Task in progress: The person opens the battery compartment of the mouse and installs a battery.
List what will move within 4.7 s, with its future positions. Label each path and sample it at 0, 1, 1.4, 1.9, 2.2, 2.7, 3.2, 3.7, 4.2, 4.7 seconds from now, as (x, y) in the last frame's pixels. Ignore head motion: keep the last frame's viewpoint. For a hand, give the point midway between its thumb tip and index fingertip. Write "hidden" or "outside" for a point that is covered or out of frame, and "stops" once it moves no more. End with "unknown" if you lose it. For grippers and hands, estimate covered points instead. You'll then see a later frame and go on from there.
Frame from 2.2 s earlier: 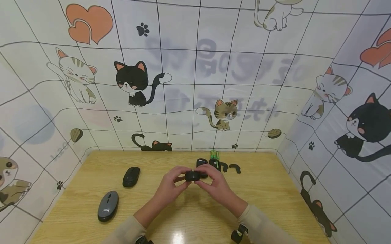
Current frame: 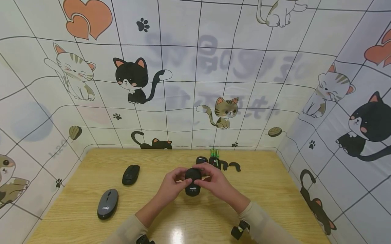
black battery cover: (193, 174) (193, 174) (193, 173) (194, 172) (196, 168) (200, 164) (212, 161) (225, 159) (236, 160) (245, 161)
right hand: (195, 175) (196, 175) (196, 174) (197, 173) (198, 170) (204, 164) (216, 161) (230, 159) (240, 159) (248, 159)

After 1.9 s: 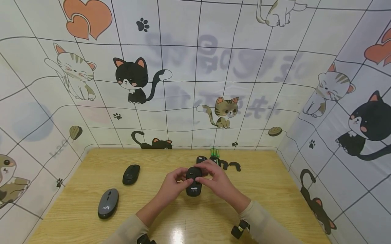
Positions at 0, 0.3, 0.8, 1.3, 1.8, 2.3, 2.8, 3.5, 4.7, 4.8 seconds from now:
black battery cover: (194, 171) (196, 168) (200, 163) (211, 161) (225, 159) (236, 160) (245, 161) (245, 163) stops
right hand: (197, 173) (198, 170) (204, 163) (216, 161) (230, 158) (240, 159) (248, 159) stops

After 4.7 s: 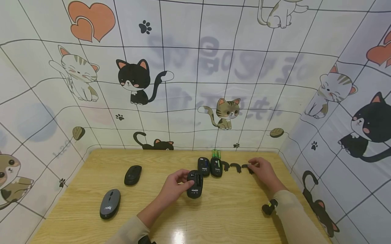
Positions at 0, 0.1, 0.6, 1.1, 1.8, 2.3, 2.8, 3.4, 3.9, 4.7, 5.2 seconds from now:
green battery: (220, 155) (220, 155) (220, 155) (220, 155) (220, 155) (220, 154) (220, 153) (220, 151) (215, 155) (207, 163) (202, 172)
right hand: (251, 164) (251, 163) (245, 160) (230, 155) (221, 153) (222, 154) (224, 152) (223, 149) (219, 153) (212, 159) (206, 168)

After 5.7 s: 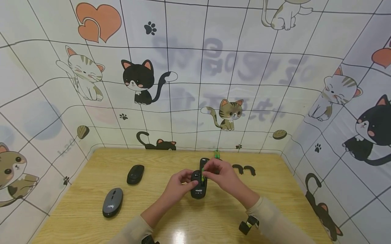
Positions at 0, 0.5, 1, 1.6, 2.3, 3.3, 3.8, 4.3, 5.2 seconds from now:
black wireless mouse: (199, 185) (198, 184) (198, 183) (199, 183) (198, 183) (195, 181) (195, 180) (194, 176) (192, 167)
green battery: (203, 177) (202, 179) (201, 179) (202, 180) (201, 177) (198, 176) (198, 175) (197, 170) (196, 162)
left hand: (200, 178) (199, 178) (199, 178) (200, 178) (199, 176) (196, 172) (196, 173) (196, 176) (194, 167)
right hand: (205, 173) (205, 176) (204, 176) (203, 173) (202, 174) (200, 181) (198, 180) (198, 176) (195, 167)

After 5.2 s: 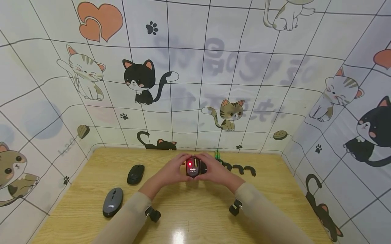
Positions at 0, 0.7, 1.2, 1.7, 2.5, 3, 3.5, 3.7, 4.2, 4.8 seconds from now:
left hand: (195, 168) (196, 166) (197, 167) (196, 168) (196, 168) (196, 168) (193, 166) (189, 164) (174, 160) (154, 161)
right hand: (196, 167) (195, 166) (195, 166) (196, 167) (196, 169) (197, 168) (194, 166) (193, 164) (184, 164) (169, 166)

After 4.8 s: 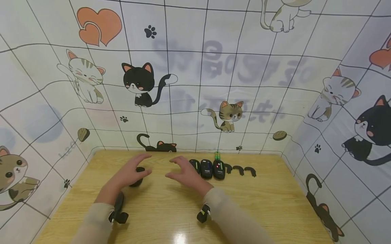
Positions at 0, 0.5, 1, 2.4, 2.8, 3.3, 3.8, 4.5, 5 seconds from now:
black wireless mouse: (137, 177) (137, 177) (137, 177) (137, 176) (140, 175) (149, 176) (162, 177) (178, 179) (186, 181)
left hand: (154, 163) (140, 167) (136, 175) (138, 178) (142, 176) (151, 178) (163, 179) (178, 181) (187, 183)
right hand: (169, 168) (158, 170) (149, 172) (140, 178) (143, 177) (153, 177) (166, 178) (182, 180) (191, 182)

